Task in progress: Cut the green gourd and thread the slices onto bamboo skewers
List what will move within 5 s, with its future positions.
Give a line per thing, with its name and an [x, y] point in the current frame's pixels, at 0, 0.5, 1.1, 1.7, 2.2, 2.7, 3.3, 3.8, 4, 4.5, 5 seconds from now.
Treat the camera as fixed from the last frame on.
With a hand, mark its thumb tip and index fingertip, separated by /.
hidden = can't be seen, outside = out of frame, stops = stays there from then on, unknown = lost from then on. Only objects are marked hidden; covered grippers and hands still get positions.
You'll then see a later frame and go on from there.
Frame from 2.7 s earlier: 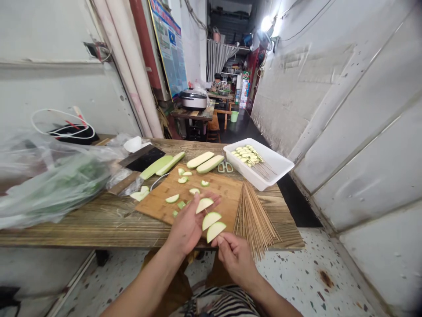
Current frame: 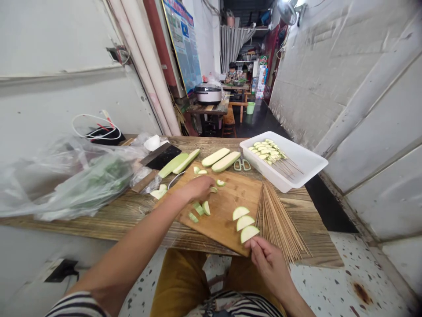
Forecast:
bamboo skewer with gourd slices: [246, 225] [244, 225] [231, 237] [226, 238] [228, 238] [230, 238] [229, 233] [229, 231] [228, 233] [229, 239] [230, 241]
half-moon gourd slice: [241, 212] [239, 213] [224, 221] [219, 224] [222, 224] [224, 224] [224, 219] [224, 217] [222, 219] [223, 224] [223, 225]
half-moon gourd slice: hidden [214, 188] [212, 198] [208, 198] [211, 199] [213, 200] [216, 201] [214, 199] [213, 201] [212, 205] [213, 209]
right hand: [251, 241]/[246, 251] [250, 242]/[245, 253] [238, 261]/[231, 271] [232, 262]/[229, 273] [235, 262]/[231, 273] [236, 261]/[232, 272] [235, 255]/[232, 267] [235, 256]/[229, 266] [236, 259]/[229, 271] [237, 265]/[229, 277] [237, 269]/[229, 281]

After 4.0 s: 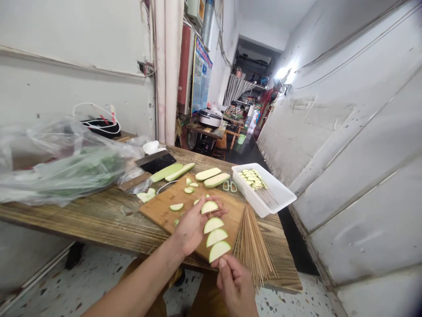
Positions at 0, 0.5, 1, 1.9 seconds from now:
left hand: [208, 197]/[217, 197] [210, 199]/[218, 204] [211, 203]/[218, 207] [215, 204]/[215, 207]

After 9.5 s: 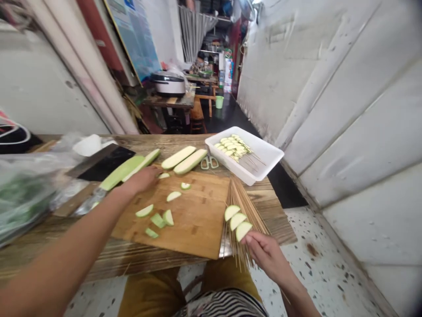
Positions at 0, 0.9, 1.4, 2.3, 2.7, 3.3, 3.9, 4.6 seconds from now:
bamboo skewer with gourd slices: [238, 222] [190, 235] [175, 260] [180, 256] [181, 257] [182, 258] [185, 256] [186, 249]
half-moon gourd slice: [231, 212] [182, 223] [165, 248] [170, 244] [171, 245] [172, 246] [176, 244] [177, 237]
small half-moon gourd slice: hidden [151, 191] [144, 220] [149, 222] [153, 220] [156, 222] [159, 221] [166, 218]
left hand: [160, 178]/[166, 173] [142, 193]/[155, 184] [138, 219]/[141, 218] [145, 220]/[147, 216] [149, 219]/[150, 214] [151, 219]/[156, 214] [156, 220]/[161, 216] [164, 218]/[166, 215]
right hand: [247, 237]/[243, 246] [201, 260]/[198, 273] [186, 286]/[184, 299] [190, 282]/[188, 295] [191, 285]/[189, 296] [194, 285]/[191, 298] [195, 282]/[191, 297] [195, 273]/[191, 285]

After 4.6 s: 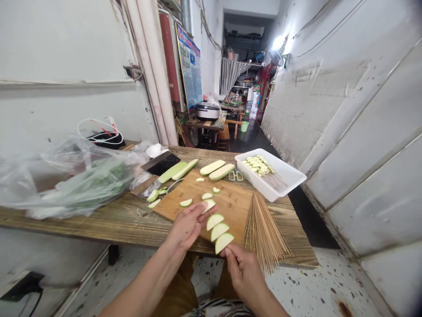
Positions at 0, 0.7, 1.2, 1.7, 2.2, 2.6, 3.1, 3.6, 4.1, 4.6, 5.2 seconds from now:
bamboo skewer with gourd slices: [220, 232] [218, 227] [216, 226] [219, 230] [219, 232] [218, 231] [215, 232] [213, 236] stops
half-moon gourd slice: [215, 221] [214, 217] [213, 216] [215, 218] [215, 221] [214, 220] [210, 222] [209, 224] [205, 226] stops
small half-moon gourd slice: [209, 205] [210, 204] [209, 203] [211, 203] [211, 205] [211, 205] [205, 205] [204, 210] [195, 204] [196, 205] [198, 206]
left hand: [208, 205]/[209, 203] [209, 205]/[211, 203] [205, 195]/[213, 194] [208, 197]/[216, 193] [209, 200]/[216, 198] [208, 200]/[215, 197] [200, 197]/[209, 192] [200, 201]/[209, 197] [191, 199]/[202, 194] [193, 198]/[204, 194] [194, 199]/[206, 194]
right hand: [227, 251]/[222, 261] [223, 244]/[219, 254] [221, 243]/[216, 256] [224, 249]/[217, 261] [223, 251]/[218, 264] [223, 251]/[217, 263] [221, 253]/[215, 268] [220, 258]/[215, 272] stops

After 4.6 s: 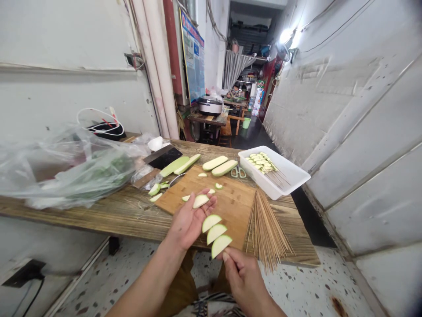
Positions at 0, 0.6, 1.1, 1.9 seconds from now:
small half-moon gourd slice: [200, 201] [202, 202] [206, 205] [211, 205]
left hand: [197, 193]/[209, 189] [199, 194]/[210, 190] [204, 197]/[213, 193] [208, 199]/[217, 196]

